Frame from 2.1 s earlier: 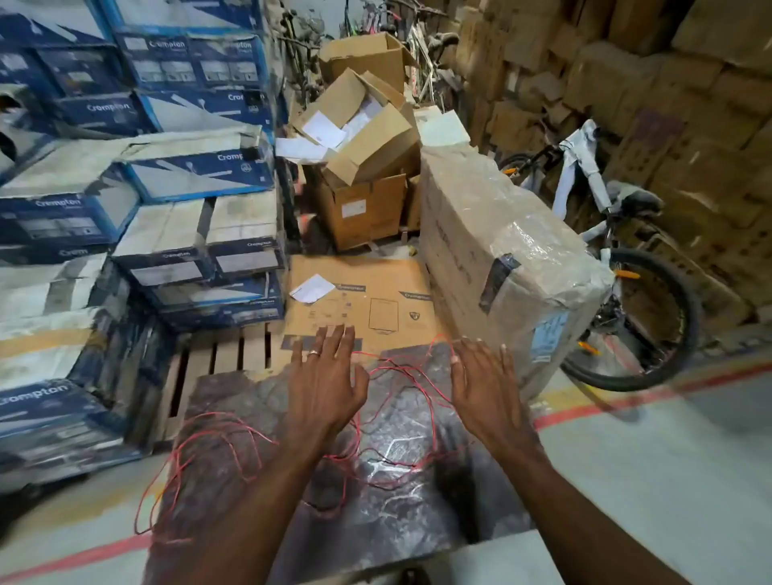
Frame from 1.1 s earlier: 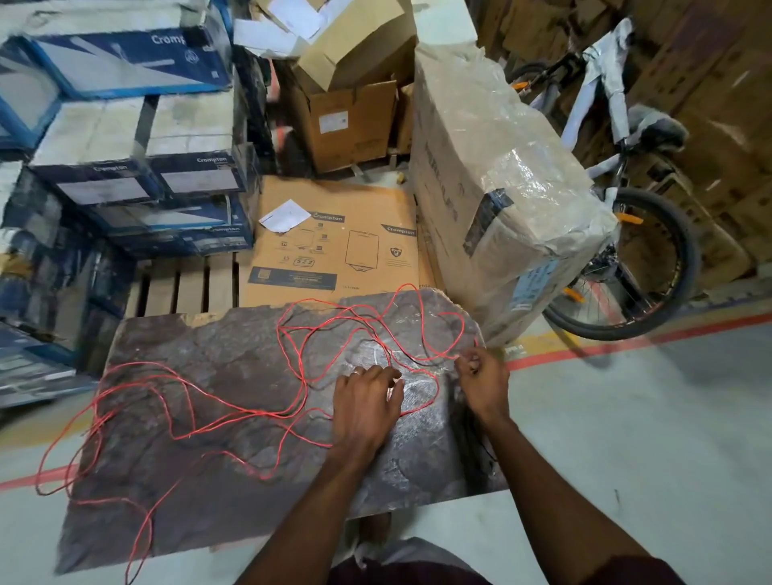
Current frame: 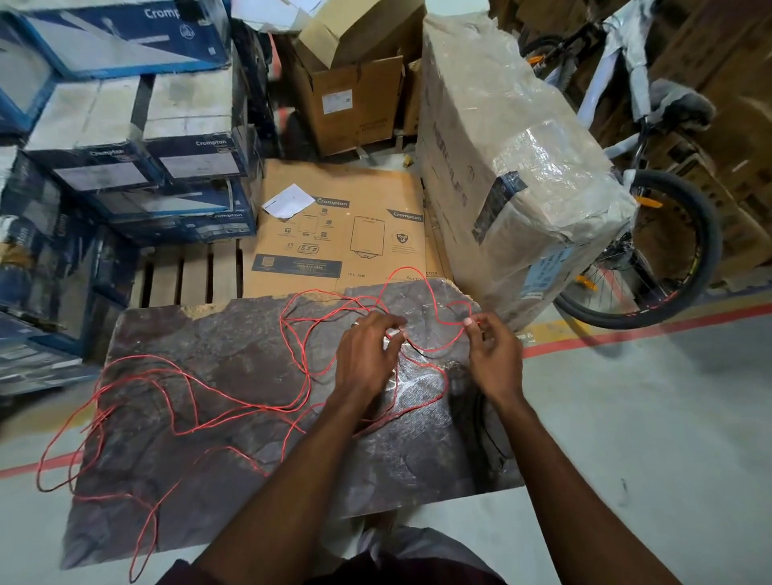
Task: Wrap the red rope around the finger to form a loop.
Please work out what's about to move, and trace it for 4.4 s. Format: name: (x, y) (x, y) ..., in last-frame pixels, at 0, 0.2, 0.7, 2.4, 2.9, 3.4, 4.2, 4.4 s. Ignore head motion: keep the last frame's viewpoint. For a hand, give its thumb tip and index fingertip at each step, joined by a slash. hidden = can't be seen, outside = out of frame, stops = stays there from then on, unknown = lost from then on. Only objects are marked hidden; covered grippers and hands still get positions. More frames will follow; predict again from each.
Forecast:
red rope: (404, 338) (410, 331) (397, 335) (185, 395) (118, 415) outside outside outside
left hand: (404, 333)/(405, 322) (399, 310)/(398, 280) (400, 246)/(405, 234) outside unknown
right hand: (470, 319)/(467, 325) (477, 311)/(469, 312) (473, 290)/(469, 291) (306, 264)/(295, 284) (212, 294)/(208, 327) (101, 437)/(123, 439) outside (39, 154)/(53, 159)

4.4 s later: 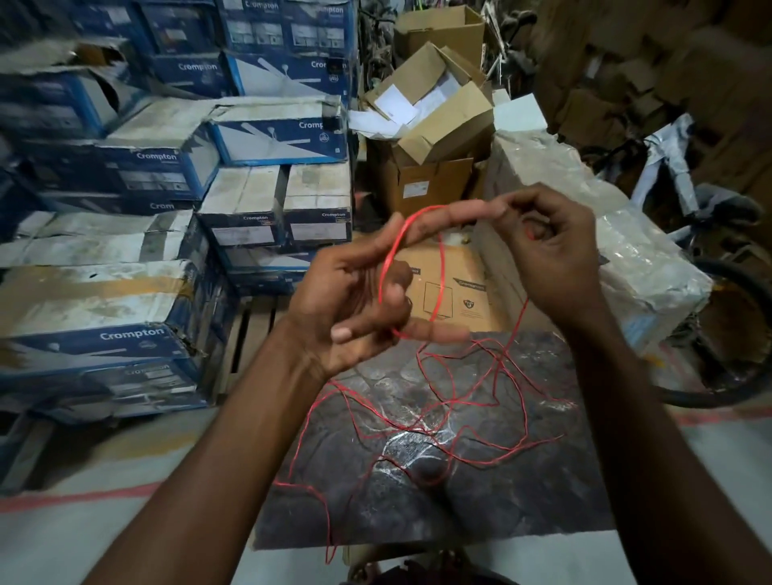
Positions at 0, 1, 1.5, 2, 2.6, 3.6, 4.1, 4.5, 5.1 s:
red rope: (413, 283) (427, 303) (415, 282) (367, 241) (386, 340) (356, 200) (386, 351) (332, 213) (404, 284)
left hand: (412, 242)/(467, 228) (428, 297)/(452, 294) (411, 253)/(474, 230) (343, 159)/(368, 133) (400, 326)/(430, 326) (383, 202)/(381, 160) (402, 320)/(466, 359) (301, 151)/(390, 130) (437, 282)/(443, 276)
right hand: (488, 207)/(485, 210) (496, 261)/(494, 261) (454, 255)/(450, 265) (435, 368)/(431, 390) (504, 268)/(501, 258) (416, 360)/(413, 392) (470, 275)/(470, 288) (456, 301)/(464, 338) (491, 293)/(490, 321)

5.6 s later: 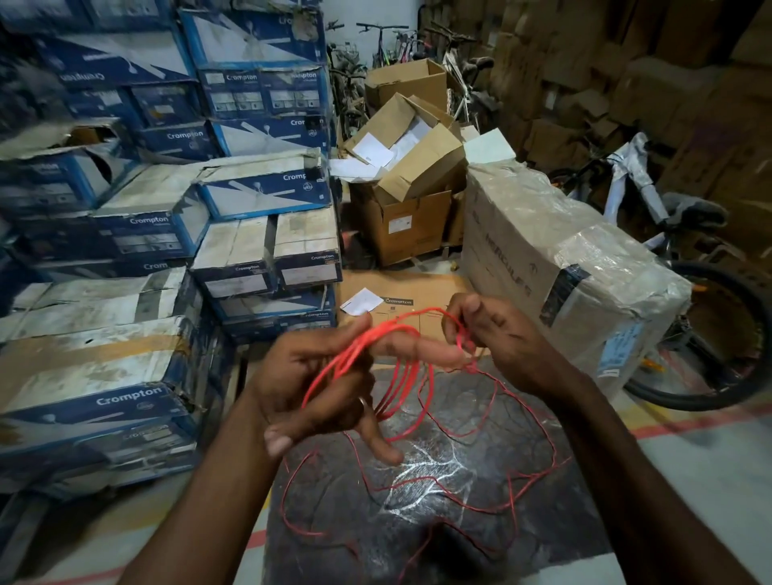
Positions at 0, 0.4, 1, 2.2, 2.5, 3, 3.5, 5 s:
red rope: (380, 368) (392, 312) (373, 253) (472, 382) (410, 292) (349, 255) (388, 342) (315, 268)
left hand: (394, 326)/(469, 365) (384, 268)/(462, 268) (345, 213)/(406, 193) (470, 330)/(540, 362) (406, 232)/(482, 226) (390, 252)/(398, 254) (390, 285)/(467, 319) (304, 207)/(375, 191)
right hand: (459, 290)/(439, 336) (431, 336)/(414, 310) (463, 329)/(453, 349) (541, 221)/(533, 221) (464, 320)/(458, 337) (466, 402)/(484, 418) (485, 222)/(475, 220) (441, 302)/(439, 328)

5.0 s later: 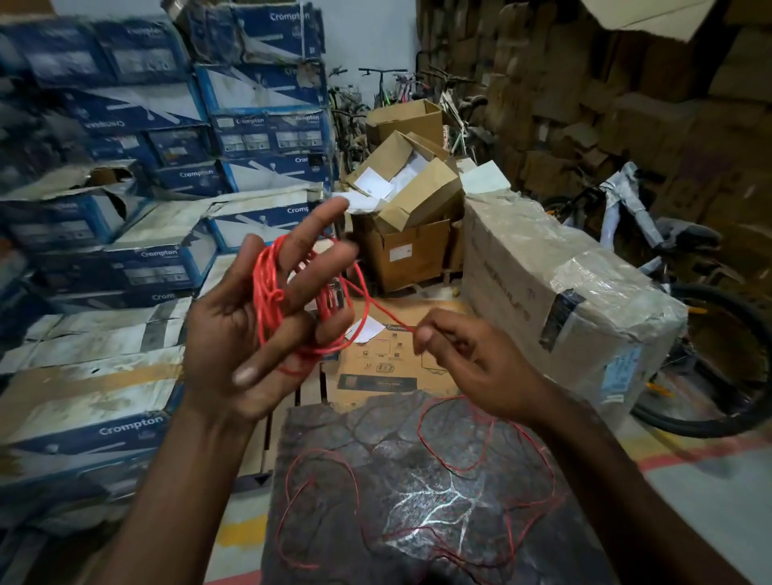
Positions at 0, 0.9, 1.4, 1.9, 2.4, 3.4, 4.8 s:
red rope: (302, 299) (389, 349) (379, 345) (352, 317) (382, 356) (330, 322) (416, 381)
left hand: (290, 246)/(355, 230) (412, 348)/(443, 355) (361, 295)/(436, 291) (364, 283)/(375, 253) (412, 355)/(404, 393) (345, 287)/(335, 250) (391, 334)/(363, 393)
right hand: (420, 328)/(419, 352) (497, 266)/(495, 264) (430, 341)/(426, 352) (432, 457)/(446, 466) (493, 307)/(484, 303) (405, 452)/(388, 431) (438, 360)/(413, 356)

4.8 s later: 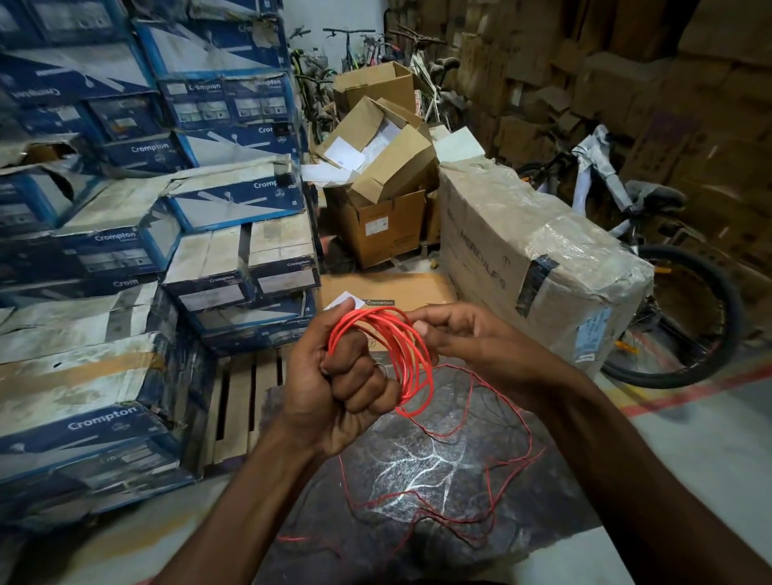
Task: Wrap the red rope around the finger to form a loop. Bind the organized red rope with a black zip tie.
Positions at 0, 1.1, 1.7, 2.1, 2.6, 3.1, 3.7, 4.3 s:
red rope: (388, 352) (409, 341) (420, 337) (424, 346) (428, 355) (432, 361) (459, 375) (510, 385)
left hand: (360, 305)/(332, 369) (395, 289)/(356, 343) (398, 289)/(372, 341) (394, 300)/(388, 341) (402, 303)/(399, 352) (404, 334)/(422, 343) (437, 330)/(442, 356) (487, 357)/(490, 367)
right hand: (411, 330)/(385, 327) (448, 343)/(397, 340) (452, 346)/(415, 340) (446, 321)/(430, 354) (449, 320)/(436, 363) (461, 324)/(443, 363) (489, 343)/(470, 379) (532, 360)/(506, 366)

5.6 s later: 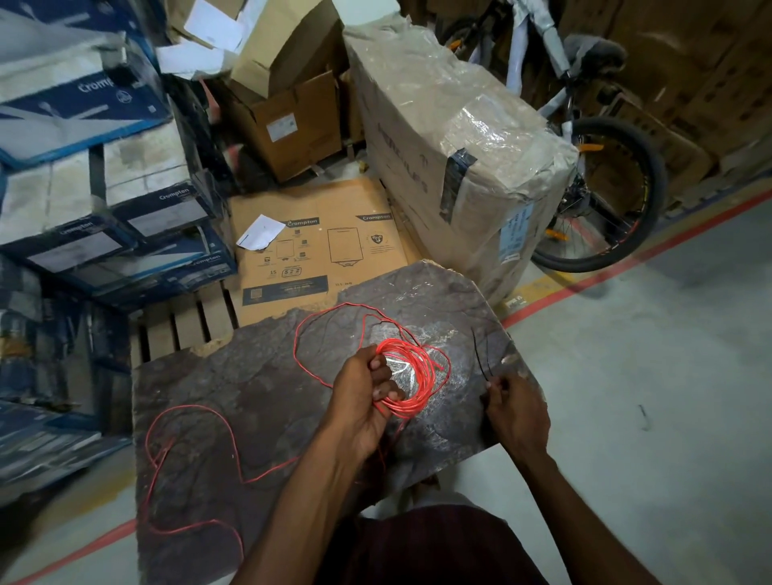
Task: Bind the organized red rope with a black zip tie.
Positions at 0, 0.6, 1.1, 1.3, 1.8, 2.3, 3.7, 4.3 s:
red rope: (402, 376) (358, 334) (338, 332) (334, 330) (333, 348) (340, 371) (330, 424) (309, 420)
black zip tie: (481, 362) (412, 354) (331, 308) (328, 303) (319, 330) (348, 322) (346, 345) (329, 356)
left hand: (379, 350)/(377, 364) (327, 306)/(319, 327) (298, 298)/(298, 323) (293, 299)/(296, 324) (296, 291)/(296, 334) (308, 311)/(304, 362) (337, 341)/(353, 369) (313, 337)/(329, 372)
right hand: (495, 385)/(492, 392) (426, 357)/(421, 353) (378, 336)/(374, 328) (374, 335)/(369, 327) (365, 347)/(357, 334) (379, 316)/(378, 308) (368, 312)/(366, 305) (371, 289)/(366, 308)

